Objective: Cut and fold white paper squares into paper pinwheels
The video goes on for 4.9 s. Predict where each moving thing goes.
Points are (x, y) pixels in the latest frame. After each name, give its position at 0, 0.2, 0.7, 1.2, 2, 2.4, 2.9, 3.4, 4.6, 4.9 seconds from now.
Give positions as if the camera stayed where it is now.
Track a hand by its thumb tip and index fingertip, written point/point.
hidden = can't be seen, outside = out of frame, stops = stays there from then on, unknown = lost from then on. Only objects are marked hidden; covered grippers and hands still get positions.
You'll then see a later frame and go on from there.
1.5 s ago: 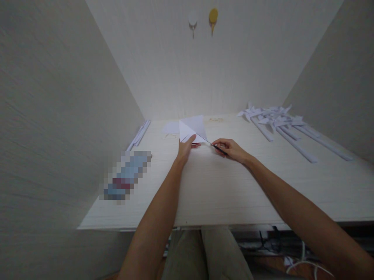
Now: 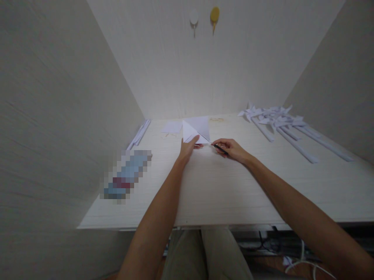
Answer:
creased white paper square: (196, 130) (196, 130) (196, 130) (195, 130) (199, 132) (199, 132) (199, 132) (185, 128) (204, 133) (206, 134)
black-handled scissors: (212, 144) (212, 144) (212, 144) (212, 143) (213, 142) (213, 142) (212, 143) (214, 138) (221, 133) (225, 131)
left hand: (199, 136)/(198, 137) (199, 136)/(198, 137) (199, 136)/(197, 137) (199, 136)/(198, 135) (203, 137)/(203, 139) (204, 137)/(202, 139) (202, 137)/(201, 137) (188, 133)/(186, 131) (211, 140)/(208, 139) (212, 142)/(209, 140)
right hand: (215, 147)/(212, 147) (215, 148)/(212, 147) (215, 149)/(212, 147) (215, 148)/(212, 146) (216, 147)/(216, 141) (215, 147)/(216, 140) (216, 147)/(215, 140) (217, 144)/(214, 140) (215, 143)/(220, 136) (217, 141)/(222, 134)

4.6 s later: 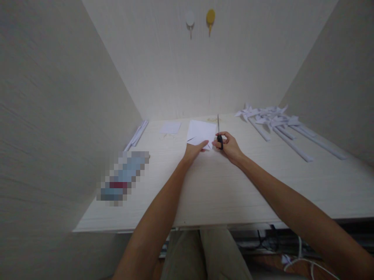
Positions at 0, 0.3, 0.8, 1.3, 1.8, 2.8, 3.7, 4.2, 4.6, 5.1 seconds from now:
creased white paper square: (202, 134) (203, 135) (209, 129) (210, 127) (205, 131) (203, 131) (212, 139) (210, 137) (215, 134) (216, 138)
black-handled scissors: (219, 133) (222, 132) (226, 130) (225, 131) (221, 133) (224, 132) (227, 131) (227, 131) (231, 129) (231, 130)
left hand: (208, 141)/(206, 139) (210, 143)/(207, 141) (204, 140)/(204, 139) (200, 134)/(199, 136) (211, 139)/(209, 137) (206, 137)/(207, 139) (201, 133)/(209, 136) (207, 140)/(207, 142) (203, 135)/(206, 135) (213, 139)/(212, 137)
right hand: (212, 143)/(217, 136) (214, 141)/(219, 134) (216, 140)/(223, 133) (216, 140)/(222, 133) (213, 144)/(218, 136) (215, 139)/(219, 134) (216, 140)/(223, 134) (215, 141)/(223, 133) (219, 137)/(227, 132) (219, 137)/(226, 131)

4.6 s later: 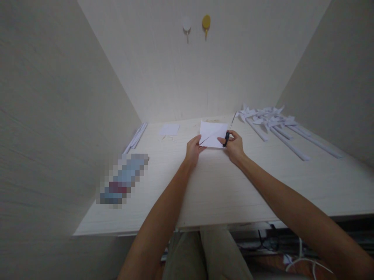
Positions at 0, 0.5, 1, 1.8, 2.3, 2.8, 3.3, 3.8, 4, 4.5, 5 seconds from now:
creased white paper square: (213, 135) (214, 139) (208, 136) (201, 132) (201, 132) (201, 132) (198, 138) (199, 138) (200, 138) (201, 136) (195, 125)
black-handled scissors: (229, 130) (228, 130) (225, 132) (224, 132) (223, 133) (223, 132) (220, 134) (219, 134) (219, 134) (224, 132) (224, 133)
left hand: (202, 136)/(205, 136) (212, 140)/(210, 138) (205, 138)/(205, 139) (202, 138)/(201, 137) (201, 138)/(198, 137) (201, 138)/(198, 137) (187, 133)/(185, 131) (188, 134)/(187, 130) (188, 132)/(187, 131) (186, 132)/(187, 131) (196, 136)/(196, 133)
right hand: (217, 138)/(225, 133) (217, 138)/(223, 132) (215, 139)/(219, 134) (214, 141)/(218, 135) (213, 141)/(217, 135) (214, 141)/(217, 135) (212, 145)/(215, 137) (212, 146)/(215, 138) (212, 146)/(215, 138) (214, 141)/(219, 135) (214, 137)/(218, 135)

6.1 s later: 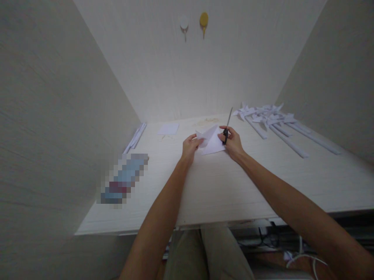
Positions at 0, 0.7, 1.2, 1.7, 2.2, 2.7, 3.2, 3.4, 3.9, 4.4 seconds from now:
creased white paper square: (210, 140) (207, 135) (206, 131) (204, 129) (205, 133) (208, 134) (201, 134) stops
black-handled scissors: (227, 128) (227, 128) (229, 129) (230, 128) (233, 128) (225, 132) (221, 133) stops
right hand: (218, 136)/(220, 129) (217, 137)/(220, 131) (217, 137)/(222, 131) (217, 136)/(222, 131) (218, 135)/(225, 128) (218, 139)/(219, 130) (214, 143)/(214, 133) (213, 143)/(214, 133) (211, 144)/(215, 134) (210, 147)/(213, 136)

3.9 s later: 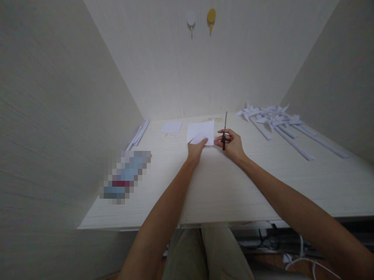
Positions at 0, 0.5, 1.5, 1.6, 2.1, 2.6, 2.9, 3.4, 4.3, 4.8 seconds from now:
creased white paper square: (201, 133) (203, 134) (205, 136) (206, 136) (206, 135) (206, 136) (207, 136) (207, 137) (185, 133) (185, 132)
black-handled scissors: (225, 131) (223, 132) (223, 133) (223, 132) (222, 132) (220, 133) (221, 133) (222, 133) (210, 145) (209, 145)
left hand: (208, 138)/(203, 134) (208, 139)/(203, 134) (211, 139)/(204, 135) (211, 139)/(205, 135) (211, 139)/(205, 135) (212, 139)/(206, 134) (212, 139)/(206, 134) (211, 139)/(209, 137) (188, 133)/(187, 131) (189, 133)/(187, 131)
right hand: (214, 143)/(219, 133) (213, 146)/(216, 135) (212, 147)/(216, 136) (212, 147)/(216, 136) (211, 146)/(216, 136) (212, 146)/(217, 137) (212, 145)/(216, 137) (213, 145)/(217, 136) (210, 150)/(207, 149) (210, 150)/(206, 149)

